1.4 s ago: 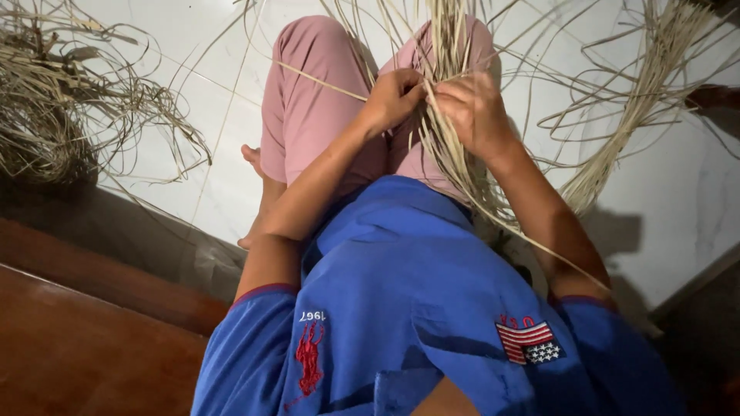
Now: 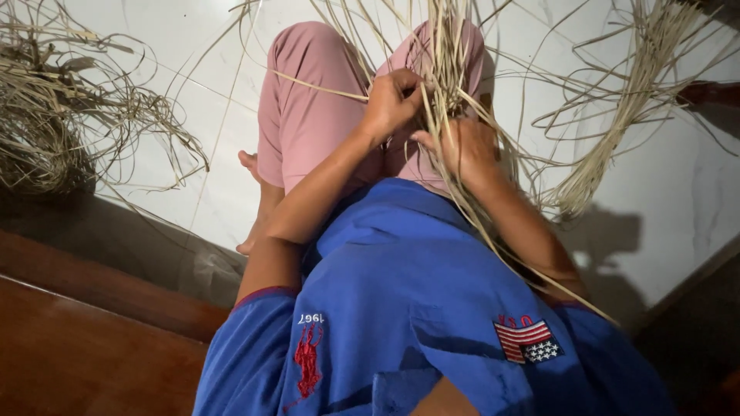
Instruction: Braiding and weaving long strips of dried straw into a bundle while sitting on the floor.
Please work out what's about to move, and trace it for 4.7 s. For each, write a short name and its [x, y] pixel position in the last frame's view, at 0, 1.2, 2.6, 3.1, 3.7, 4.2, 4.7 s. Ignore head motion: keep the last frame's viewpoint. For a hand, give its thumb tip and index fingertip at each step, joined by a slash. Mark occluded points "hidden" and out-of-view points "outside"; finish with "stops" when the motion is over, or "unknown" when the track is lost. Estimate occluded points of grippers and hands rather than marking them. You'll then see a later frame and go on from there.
partly woven straw bundle: [445, 95] [436, 105] [424, 113] [426, 112] [444, 107] [432, 103] [432, 103]
long single straw strip: hidden hidden hidden hidden [488, 104] [500, 83] [401, 108]
left hand: [422, 93]/[422, 95] [415, 98]/[411, 102] [314, 97]/[318, 99] [309, 98]/[312, 105] [445, 134]/[461, 114] [294, 113]/[294, 106] [390, 114]/[388, 107]
right hand: [417, 136]/[451, 148] [418, 140]/[446, 142] [617, 119]/[633, 109] [504, 64]/[501, 71] [520, 95]/[517, 101] outside [408, 105]/[405, 97]

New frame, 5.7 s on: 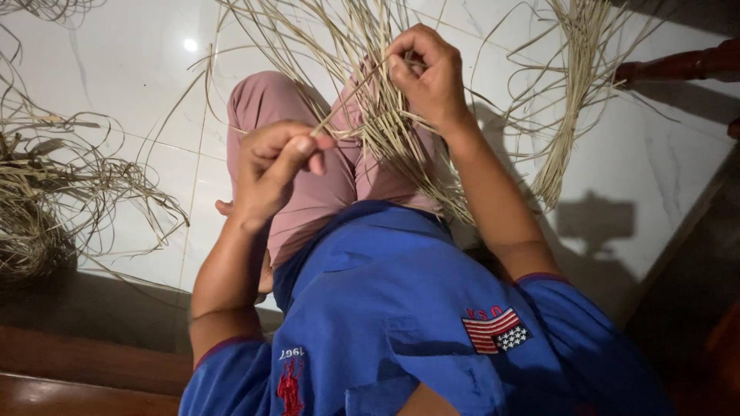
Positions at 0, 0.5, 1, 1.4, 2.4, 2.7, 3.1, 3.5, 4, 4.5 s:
long single straw strip: [353, 92] [263, 109] [307, 114] [320, 122] [340, 136] [326, 135] [309, 119] [317, 86] [360, 125] [376, 167]
left hand: [312, 143]/[325, 142] [69, 242]/[41, 250] [202, 131]/[210, 120] [289, 98]/[292, 101] [316, 128]/[319, 129] [292, 99]/[300, 109] [257, 80]/[263, 86] [136, 99]/[146, 96] [327, 128]/[329, 129] [371, 169]/[375, 164]
right hand: [394, 57]/[393, 60] [439, 46]/[437, 40] [394, 102]/[397, 101] [346, 140]/[346, 143] [357, 148]/[355, 154] [356, 160]/[351, 162] [371, 163]/[364, 156] [533, 72]/[527, 64] [395, 111]/[390, 113] [378, 125]/[386, 128]

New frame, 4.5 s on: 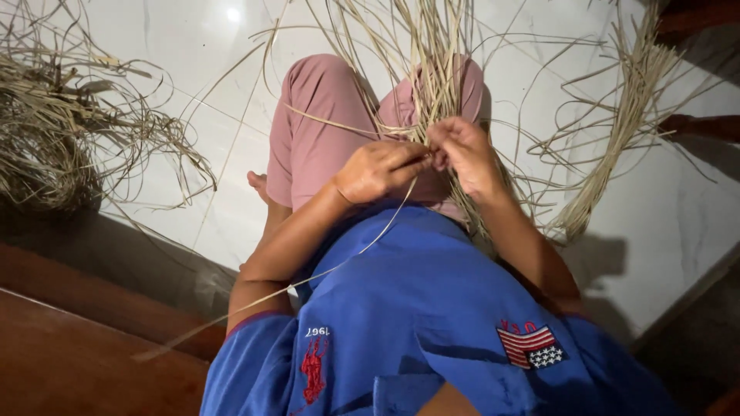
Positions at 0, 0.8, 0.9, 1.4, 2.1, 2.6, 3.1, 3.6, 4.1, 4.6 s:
long single straw strip: [421, 168] [409, 152] [407, 148] [424, 142] [403, 140] [385, 135] [377, 134] [373, 139] [404, 123] [415, 122]
left hand: [421, 168]/[425, 164] [375, 101]/[381, 99] [319, 75]/[330, 73] [412, 131]/[413, 121] [400, 124]/[403, 120] [378, 96]/[384, 94] [365, 76]/[372, 72] [381, 50]/[382, 47] [404, 116]/[410, 114] [413, 125]/[419, 120]
right hand: [429, 126]/[434, 131] [419, 163]/[417, 159] [427, 164]/[424, 164] [426, 138]/[424, 137] [405, 141]/[405, 139] [389, 144]/[391, 149] [380, 151]/[381, 154] [379, 166]/[381, 169] [405, 130]/[401, 131] [423, 117]/[423, 116]

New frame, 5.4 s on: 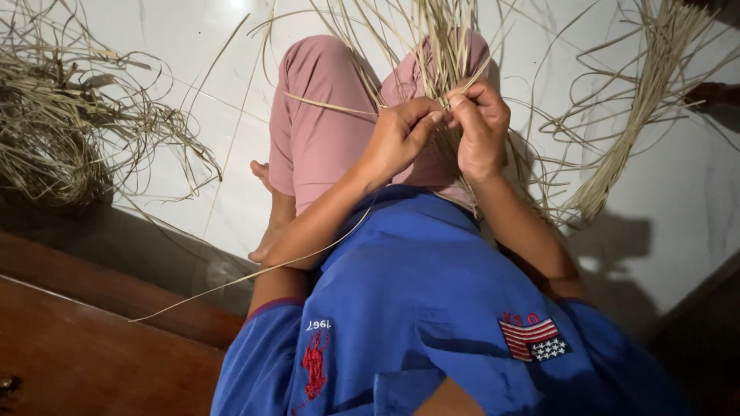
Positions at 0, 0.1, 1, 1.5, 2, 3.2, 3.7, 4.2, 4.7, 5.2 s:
long single straw strip: [446, 111] [453, 108] [445, 119] [442, 113] [455, 118] [459, 122] [467, 127] [474, 137] [473, 147] [341, 78]
left hand: [436, 117]/[444, 117] [439, 119]/[448, 120] [426, 137]/[435, 141] [432, 124]/[440, 131] [442, 129]/[446, 137] [433, 152]/[440, 151] [436, 162]/[442, 161] [436, 175]/[440, 176] [428, 192]/[439, 193] [201, 135]/[173, 76]
right hand: [453, 96]/[453, 95] [466, 93]/[464, 91] [580, 43]/[570, 32] [457, 101]/[454, 100] [465, 102]/[463, 104] [492, 83]/[499, 89] [524, 66]/[524, 68] [559, 50]/[554, 50] [589, 43]/[587, 38] [614, 43]/[609, 46]

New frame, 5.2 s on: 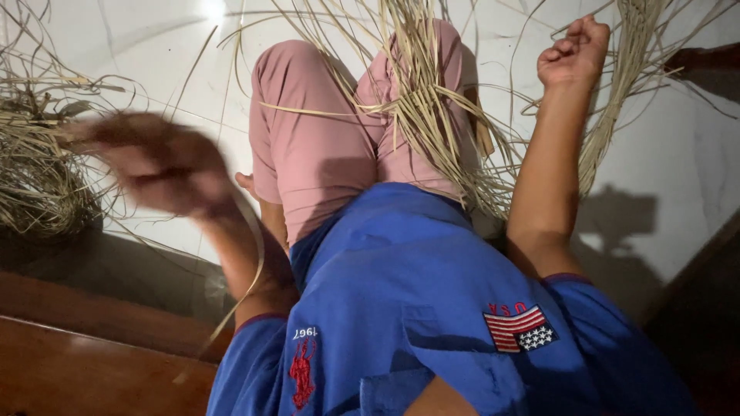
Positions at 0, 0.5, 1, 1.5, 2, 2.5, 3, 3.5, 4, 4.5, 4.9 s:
long single straw strip: [312, 87] [398, 108] [423, 137] [389, 118] [377, 114] [362, 112] [353, 113] [315, 145] [375, 109] [377, 84] [391, 89]
left hand: [173, 159]/[135, 105] [399, 124]/[410, 121] [409, 149]/[421, 135] [358, 84]/[361, 83] [358, 91]/[363, 92] [334, 71]/[338, 70] [307, 52]/[313, 55] [238, 40]/[246, 52] [332, 68]/[357, 55] [368, 92]/[376, 101] [384, 104]/[392, 107]
right hand: [590, 21]/[586, 24] [411, 76]/[396, 68] [412, 76]/[417, 45] [392, 112]/[387, 97] [381, 116]/[384, 120] [373, 129]/[378, 136] [378, 145]/[386, 152] [384, 187]/[391, 192] [389, 130]/[388, 123] [394, 81]/[391, 67] [403, 83]/[406, 80]

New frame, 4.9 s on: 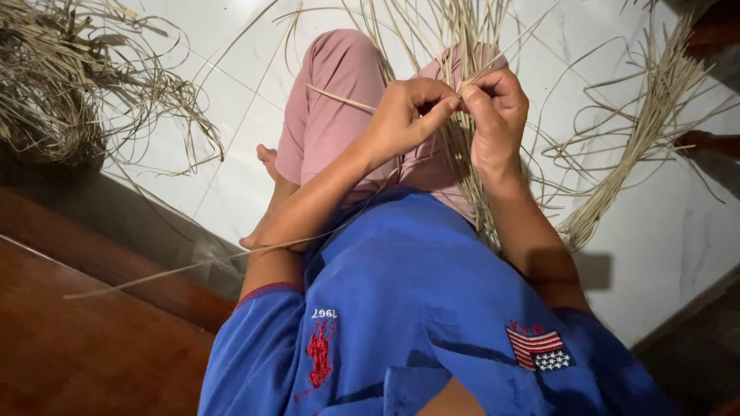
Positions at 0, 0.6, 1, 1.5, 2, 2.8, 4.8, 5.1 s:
long single straw strip: [458, 95] [470, 114] [477, 126] [483, 133] [495, 146] [504, 209] [482, 97] [436, 49]
left hand: [451, 107]/[454, 112] [465, 125]/[460, 131] [467, 140]/[465, 142] [471, 162]/[466, 166] [475, 195]/[466, 197] [464, 239]/[454, 245] [290, 71]/[297, 73] [331, 39]/[343, 35]
right hand: [468, 93]/[472, 91] [489, 90]/[486, 89] [498, 87]/[497, 91] [509, 78]/[502, 79] [532, 61]/[524, 61] [560, 67]/[555, 71] [709, 121]/[707, 125] [560, 106]/[557, 92]

